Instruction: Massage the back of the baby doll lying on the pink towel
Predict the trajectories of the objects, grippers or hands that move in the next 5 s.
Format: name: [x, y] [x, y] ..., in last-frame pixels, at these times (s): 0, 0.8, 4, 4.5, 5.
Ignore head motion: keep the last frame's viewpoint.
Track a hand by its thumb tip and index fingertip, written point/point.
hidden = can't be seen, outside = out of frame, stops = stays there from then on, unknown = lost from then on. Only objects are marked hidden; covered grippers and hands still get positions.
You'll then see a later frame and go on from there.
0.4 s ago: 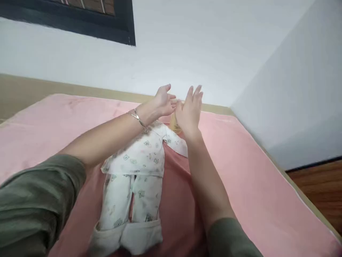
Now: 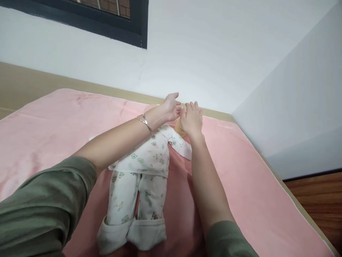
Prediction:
right hand: [182, 106]/[184, 104] [177, 111]/[187, 102] [25, 212]/[46, 133] unknown

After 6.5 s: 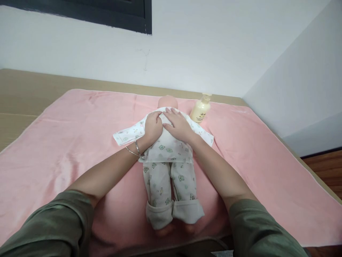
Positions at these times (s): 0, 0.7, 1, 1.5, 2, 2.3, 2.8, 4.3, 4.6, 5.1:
left hand: [157, 118]/[164, 113] [158, 118]/[164, 113] [158, 118]/[163, 113] [158, 117]/[163, 113] [165, 117]/[161, 110] [168, 122]/[165, 113] [169, 122]/[169, 120] [164, 116]/[165, 120] stops
right hand: [165, 123]/[163, 112] [168, 118]/[169, 108] [164, 125]/[164, 114] [165, 125]/[169, 114] [171, 114]/[174, 118] [171, 116]/[174, 119] [171, 114]/[175, 115] [170, 119]/[171, 119] [170, 115]/[171, 117] [169, 120]/[169, 117]

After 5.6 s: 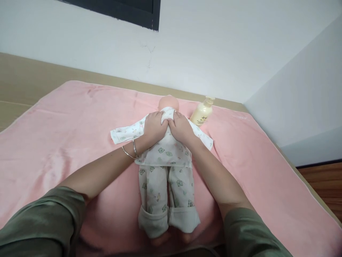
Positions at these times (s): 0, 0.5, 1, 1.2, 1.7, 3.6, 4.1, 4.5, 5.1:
left hand: [164, 119]/[164, 113] [166, 119]/[166, 120] [166, 118]/[165, 120] [165, 118]/[164, 121] [164, 117]/[163, 122] [167, 121]/[165, 122] [166, 119]/[164, 120] stops
right hand: [169, 117]/[171, 112] [169, 116]/[171, 116] [170, 119]/[172, 121] stops

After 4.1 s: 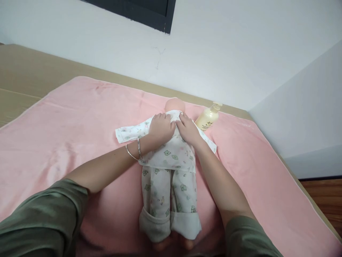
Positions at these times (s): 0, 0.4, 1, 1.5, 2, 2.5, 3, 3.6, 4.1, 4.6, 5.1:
right hand: [177, 120]/[175, 116] [177, 122]/[173, 124] [179, 118]/[180, 117] [178, 119]/[178, 117] [180, 118]/[180, 117] [176, 120]/[177, 120] [176, 122]/[177, 122] [179, 122]/[178, 122] [179, 121]/[177, 118] stops

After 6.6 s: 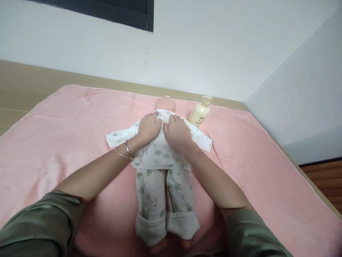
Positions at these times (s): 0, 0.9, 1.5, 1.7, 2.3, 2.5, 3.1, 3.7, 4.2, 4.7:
right hand: [165, 123]/[169, 119] [170, 121]/[169, 113] [167, 124]/[163, 115] [168, 124]/[165, 114] [165, 125]/[164, 116] [172, 120]/[170, 104] [172, 149]/[161, 134] [218, 107]/[220, 88] [204, 107]/[200, 95] [200, 106]/[200, 96]

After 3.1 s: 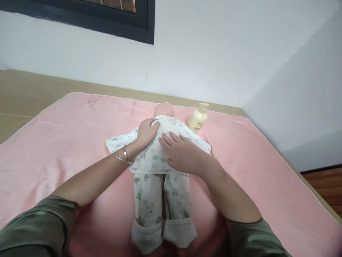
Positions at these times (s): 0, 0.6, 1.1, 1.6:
right hand: [169, 154]/[159, 139] [214, 113]/[215, 95] [200, 113]/[196, 101] [197, 112]/[196, 102]

